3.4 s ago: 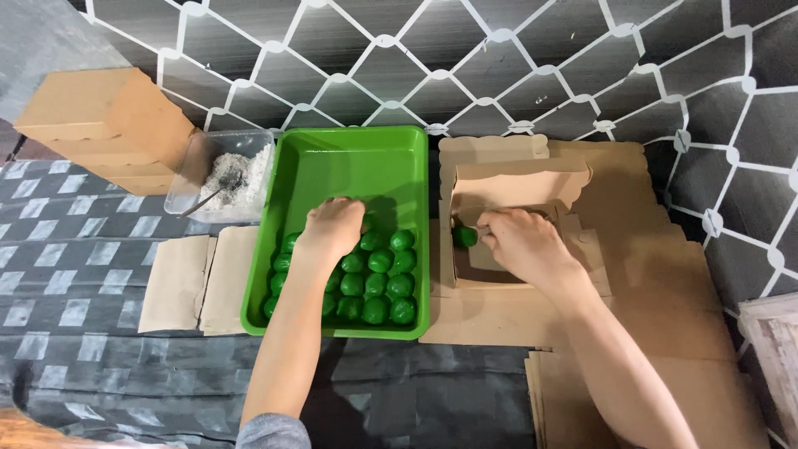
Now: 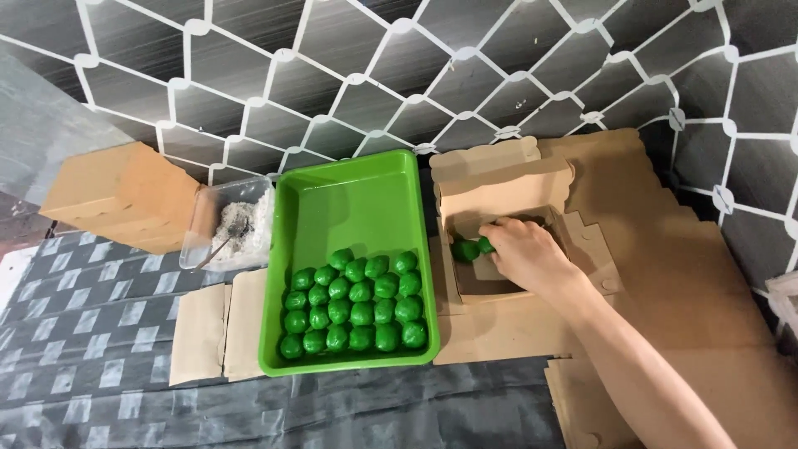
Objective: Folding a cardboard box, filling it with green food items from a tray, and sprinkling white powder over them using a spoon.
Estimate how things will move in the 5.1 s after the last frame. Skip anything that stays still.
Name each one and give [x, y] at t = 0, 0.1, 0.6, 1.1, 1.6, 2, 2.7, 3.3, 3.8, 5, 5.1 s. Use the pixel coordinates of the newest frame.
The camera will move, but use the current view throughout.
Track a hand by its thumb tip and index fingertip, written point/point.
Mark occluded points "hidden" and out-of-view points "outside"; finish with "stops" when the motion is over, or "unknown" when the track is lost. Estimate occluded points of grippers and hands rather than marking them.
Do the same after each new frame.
green dough ball: [340, 258] [340, 258] [340, 258] [329, 252] [483, 249] [517, 234] [506, 237] stops
green dough ball: [303, 278] [303, 278] [303, 278] [303, 278] [303, 278] [303, 278] [303, 278] [303, 278] hidden [437, 264] [455, 264]
right hand: [500, 253]/[489, 236] [505, 250]/[487, 233] [503, 253]/[487, 226] [500, 255]/[488, 231] [482, 269]/[460, 249] [522, 242]/[522, 243] [533, 247]/[522, 247] [523, 246]/[517, 245] [509, 247]/[514, 247] [456, 284]/[425, 251] [459, 280]/[439, 257]

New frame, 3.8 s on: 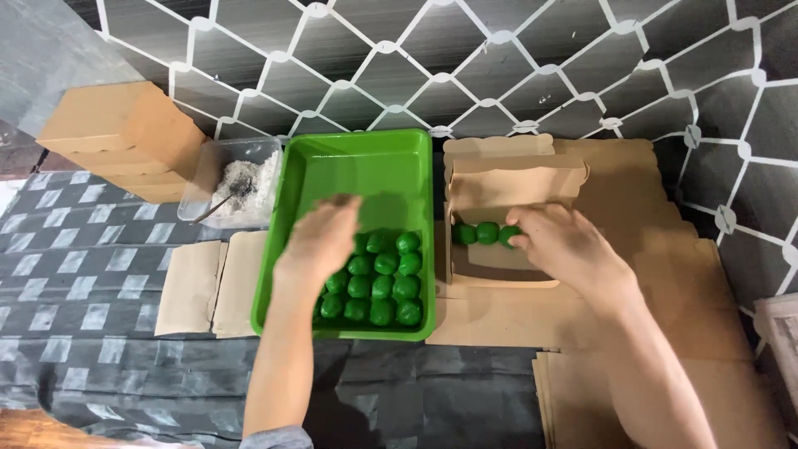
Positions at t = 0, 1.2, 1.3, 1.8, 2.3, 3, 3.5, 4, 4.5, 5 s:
green dough ball: hidden [454, 247] [472, 249] hidden hidden hidden [533, 233] stops
green dough ball: [327, 245] [327, 245] [327, 245] [327, 245] [327, 245] [327, 245] [327, 245] [324, 246] [321, 246] [343, 216]
left hand: [350, 239]/[360, 220] [452, 260]/[452, 214] [469, 261]/[466, 219] [459, 263]/[460, 249] [458, 262]/[460, 251] [460, 262]/[460, 253] [461, 263]/[461, 252] [375, 232]/[384, 198] [331, 246]/[311, 233] [347, 236]/[344, 213]
right hand: [521, 242]/[525, 243] [471, 269]/[446, 232] [474, 265]/[457, 241] [541, 249]/[541, 248] [556, 245]/[540, 241] [534, 257]/[529, 256] [504, 250]/[495, 258] [546, 216]/[534, 201] [562, 226]/[548, 192] [537, 235]/[522, 204]

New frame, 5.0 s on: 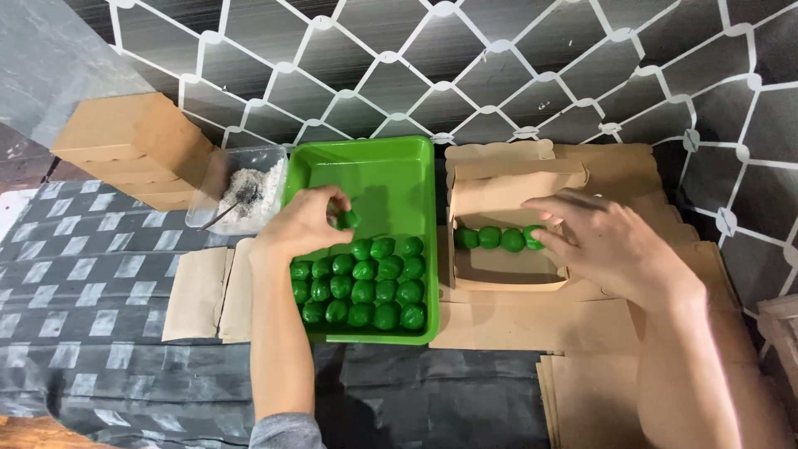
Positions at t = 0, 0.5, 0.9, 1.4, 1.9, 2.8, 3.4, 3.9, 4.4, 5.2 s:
green dough ball: [347, 220] [433, 236] [469, 233] [484, 237] [473, 258] stops
green dough ball: [362, 249] [362, 249] [362, 249] [362, 249] [362, 249] hidden hidden [371, 222] [480, 248] [499, 255]
left hand: [351, 239]/[348, 217] [427, 259]/[437, 225] [464, 254]/[470, 210] [444, 284]/[450, 228] [445, 287]/[459, 241] [391, 250]/[412, 221] [342, 243]/[357, 240] [373, 237]/[376, 221] [486, 257]/[471, 232] [454, 261]/[452, 242]
right hand: [537, 236]/[522, 206] [473, 256]/[457, 221] [478, 244]/[474, 209] [479, 256]/[475, 230] [470, 270]/[471, 256] [502, 252]/[485, 253] [541, 225]/[529, 215] [532, 229]/[523, 211] [483, 259]/[461, 236] [510, 269]/[499, 251]

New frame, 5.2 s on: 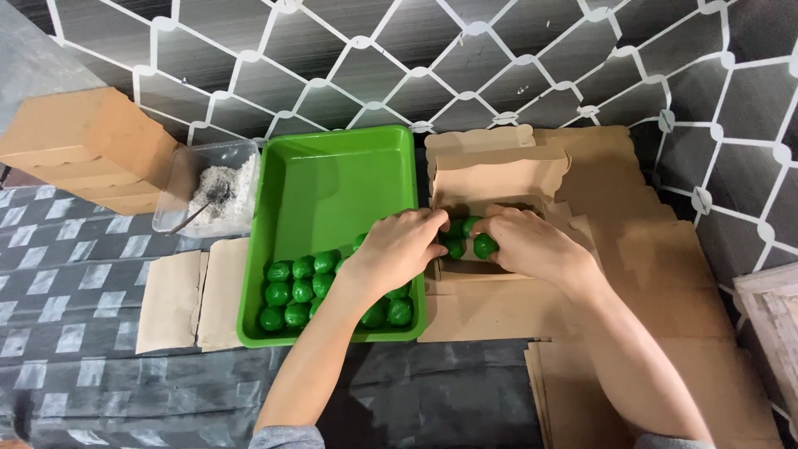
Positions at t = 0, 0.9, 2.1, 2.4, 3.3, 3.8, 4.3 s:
green dough ball: hidden hidden [374, 227] [411, 220] [499, 241] [503, 249] [501, 249]
left hand: [441, 254]/[437, 235] [432, 251]/[447, 220] [374, 241]/[381, 212] [411, 240]/[418, 204] [448, 266]/[451, 231] [439, 275]/[453, 229] [374, 248]/[378, 199]
right hand: [497, 259]/[484, 242] [483, 253]/[478, 242] [498, 261]/[483, 218] [485, 261]/[459, 212] [497, 253]/[510, 245] [526, 248]/[501, 234] [528, 249]/[498, 230]

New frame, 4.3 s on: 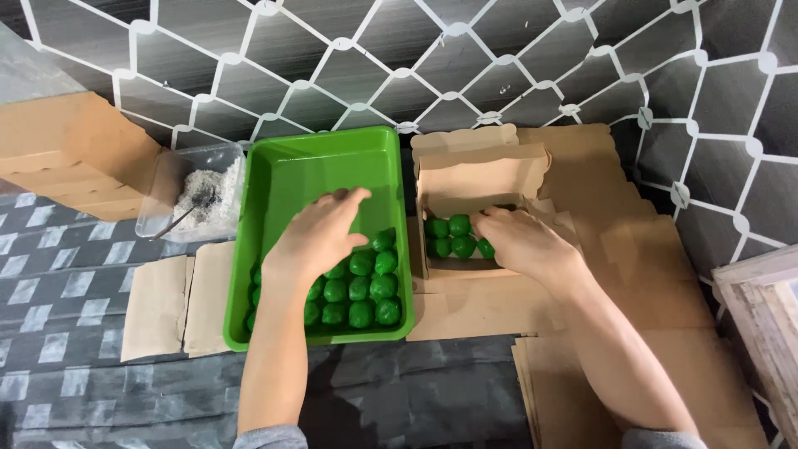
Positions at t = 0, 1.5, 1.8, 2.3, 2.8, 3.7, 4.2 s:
green dough ball: [383, 239] [382, 234] [423, 246] [499, 229] hidden hidden [500, 238]
left hand: [360, 249]/[363, 199] [380, 252]/[385, 223] [422, 271]/[428, 223] [433, 266]/[438, 230] [432, 268]/[433, 232] [360, 240]/[364, 209] [324, 231]/[323, 198]
right hand: [513, 246]/[484, 228] [498, 249]/[497, 245] [449, 265]/[427, 230] [507, 243]/[509, 236] [513, 249]/[512, 236] [522, 238]/[513, 244] [520, 235]/[507, 235]

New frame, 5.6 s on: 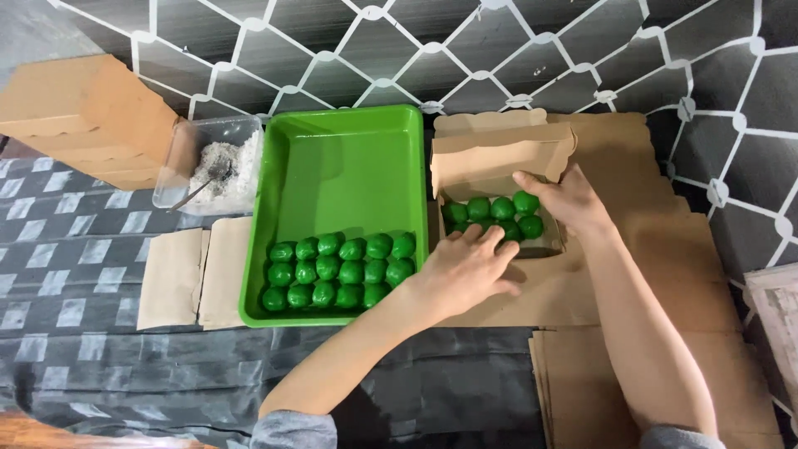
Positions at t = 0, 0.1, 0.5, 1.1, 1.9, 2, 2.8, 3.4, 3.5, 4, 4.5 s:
open cardboard box: [501, 200] [502, 198] [499, 198] [484, 187] [472, 145] [477, 144] [481, 138] stops
metal spoon: [203, 186] [203, 186] [203, 186] [203, 186] [203, 186] [203, 186] [203, 186] [203, 186] [198, 172] [193, 156] [182, 167]
left hand: [514, 292]/[509, 251] [527, 298]/[514, 258] [537, 296]/[518, 247] [503, 264]/[509, 246] [513, 236]/[505, 188] [511, 234]/[502, 190] [512, 207]/[486, 180] [217, 163]/[208, 148] [202, 176]/[180, 145] [183, 178]/[185, 174] [182, 185]/[185, 185]
right hand: [506, 169]/[530, 154] [506, 168]/[533, 154] [517, 169]/[546, 177] [512, 167]/[522, 167] [501, 117]/[508, 121] [503, 114]/[510, 120] [504, 107]/[509, 117] [509, 109]/[512, 116] stops

